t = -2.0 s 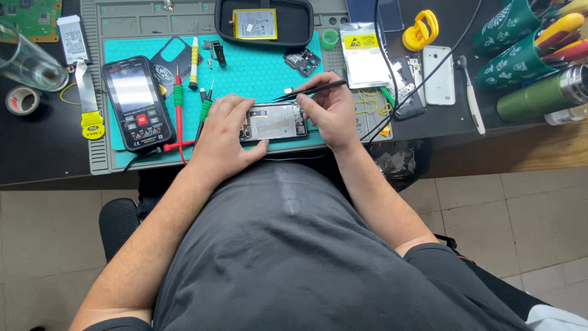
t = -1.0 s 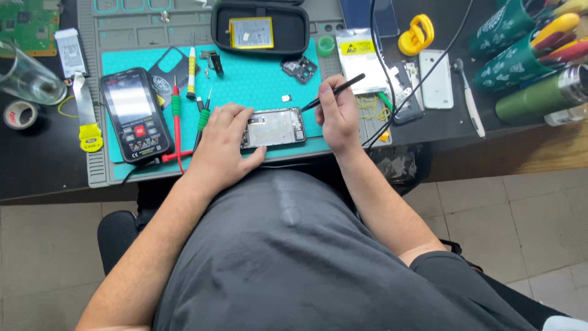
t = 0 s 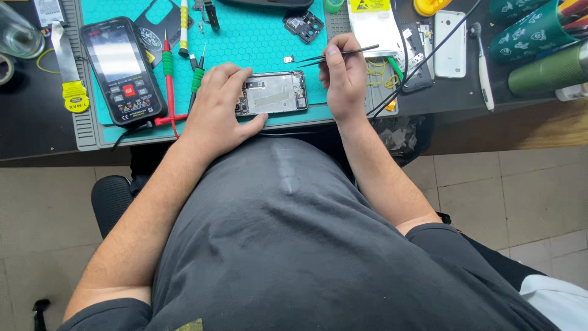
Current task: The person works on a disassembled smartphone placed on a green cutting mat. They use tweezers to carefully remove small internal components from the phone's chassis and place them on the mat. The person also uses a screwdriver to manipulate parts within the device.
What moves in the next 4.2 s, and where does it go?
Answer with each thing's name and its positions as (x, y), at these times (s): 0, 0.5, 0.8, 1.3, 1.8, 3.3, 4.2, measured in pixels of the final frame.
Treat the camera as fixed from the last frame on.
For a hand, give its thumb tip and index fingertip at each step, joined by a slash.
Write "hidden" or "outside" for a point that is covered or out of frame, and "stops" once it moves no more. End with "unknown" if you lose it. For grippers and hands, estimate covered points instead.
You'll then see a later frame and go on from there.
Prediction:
right hand: (333, 47)/(327, 55) (331, 44)/(323, 58) (327, 47)/(319, 59) (325, 47)/(318, 59) stops

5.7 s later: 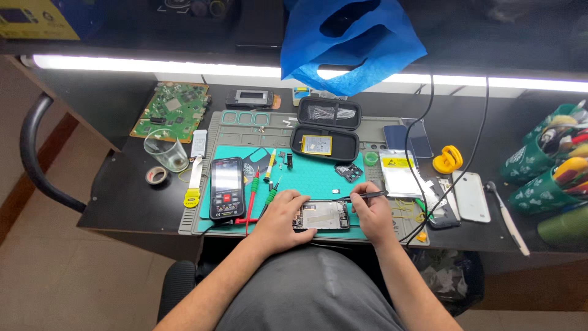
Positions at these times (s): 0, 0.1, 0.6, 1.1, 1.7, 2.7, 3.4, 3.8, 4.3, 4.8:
black tweezers: (359, 197) (361, 195) (368, 189) (365, 191) (366, 191) (364, 192) (359, 191) (358, 192) (357, 195) (342, 203)
small silver phone component: (335, 190) (335, 190) (335, 190) (335, 190) (340, 189) (335, 192) (336, 191) (335, 191) (329, 193) (312, 204)
left hand: (312, 234)/(308, 200) (312, 234)/(309, 199) (314, 233)/(310, 198) (314, 230)/(309, 197) (314, 230)/(310, 198) (315, 230)/(311, 198) (315, 230)/(311, 198) (315, 230)/(312, 198) (313, 233)/(310, 199) (315, 221)/(308, 204)
right hand: (353, 194)/(351, 196) (354, 193)/(352, 194) (359, 188)/(359, 189) (360, 189)/(358, 193) (360, 190)/(359, 192) (357, 190)/(356, 190) (355, 190)/(352, 191) (353, 191)/(350, 193) (349, 193)/(350, 194) (335, 203)/(337, 203)

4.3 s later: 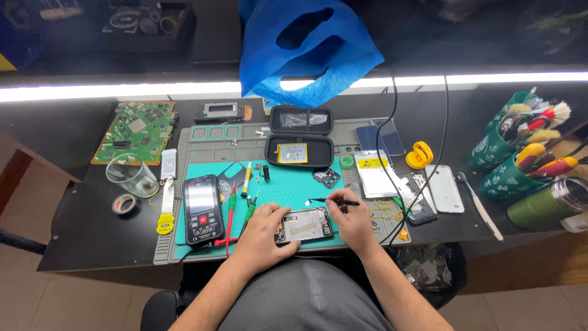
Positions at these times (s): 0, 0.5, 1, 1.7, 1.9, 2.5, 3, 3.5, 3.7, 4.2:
black tweezers: (334, 201) (320, 212) (320, 210) (323, 211) (321, 208) (325, 207) (323, 210) (340, 197) stops
small silver phone component: (308, 202) (291, 216) (288, 215) hidden hidden hidden hidden (306, 197) stops
left hand: (295, 246)/(288, 212) (296, 234)/(287, 218) (288, 221)/(286, 219) (287, 218)/(288, 218) (292, 224)/(289, 214) (287, 218)/(287, 218) (288, 219)/(289, 218) (295, 236)/(289, 209) (298, 240)/(290, 208) (298, 244)/(291, 210)
right hand: (327, 201)/(328, 201) (314, 213)/(316, 213) (315, 213)/(316, 210) (315, 213)/(316, 208) (317, 211)/(318, 208) (320, 209)/(319, 204) (318, 213)/(318, 207) (333, 196)/(334, 194) stops

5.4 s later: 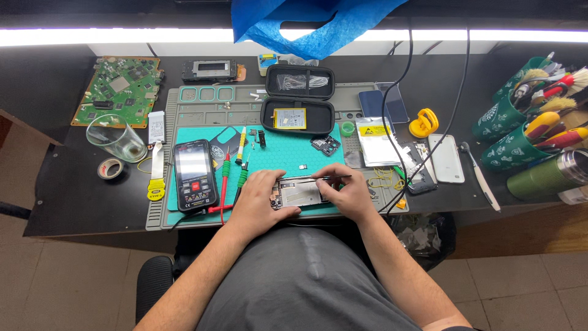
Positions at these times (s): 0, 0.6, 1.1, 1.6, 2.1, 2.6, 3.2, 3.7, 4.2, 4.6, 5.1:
black tweezers: (319, 178) (322, 177) (327, 173) (327, 173) (327, 173) (327, 173) (327, 172) (327, 172) (325, 120) (316, 98) (345, 162)
right hand: (316, 182)/(315, 177) (315, 181)/(316, 178) (323, 171)/(322, 174) (323, 171)/(322, 174) (322, 171)/(323, 174) (323, 171)/(323, 174) (321, 170)/(321, 174) (321, 170)/(322, 174) (321, 127)/(319, 140) (313, 104)/(311, 116) (351, 151)/(334, 166)

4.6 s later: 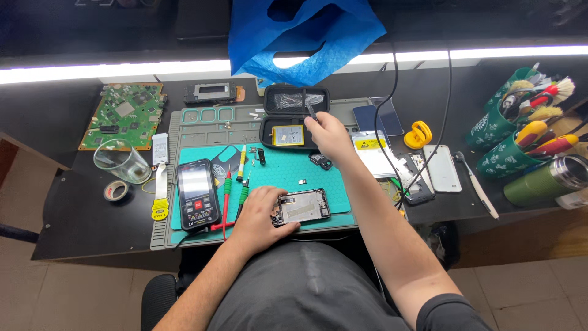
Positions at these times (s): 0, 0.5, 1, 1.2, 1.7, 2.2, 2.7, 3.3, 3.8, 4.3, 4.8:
black tweezers: (312, 114) (343, 175) (345, 173) (344, 177) (337, 180) (343, 185) (345, 185) (346, 186) (345, 184) (345, 183) (355, 181)
right hand: (310, 120)/(308, 131) (348, 163)/(333, 179) (329, 182)/(339, 173) (327, 187)/(336, 178) (324, 190)/(330, 182) (322, 188)/(332, 186) (324, 186)/(330, 183) (326, 184)/(329, 184) (330, 181)/(331, 180) (329, 184)/(332, 178) (338, 179)/(337, 182)

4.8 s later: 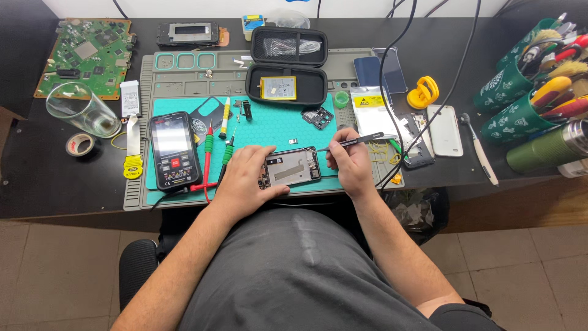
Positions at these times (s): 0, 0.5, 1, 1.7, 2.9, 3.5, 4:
black tweezers: (350, 143) (342, 146) (335, 156) (338, 152) (338, 149) (362, 147) (365, 146)
left hand: (286, 191)/(274, 150) (285, 190)/(275, 147) (280, 189)/(275, 145) (271, 192)/(264, 132) (278, 193)/(271, 144) (273, 169)/(275, 155) (270, 167)/(272, 158)
right hand: (332, 140)/(331, 144) (328, 146)/(327, 144) (315, 161)/(314, 154) (320, 156)/(317, 151) (319, 150)/(317, 151) (347, 140)/(341, 141) (355, 137)/(347, 138)

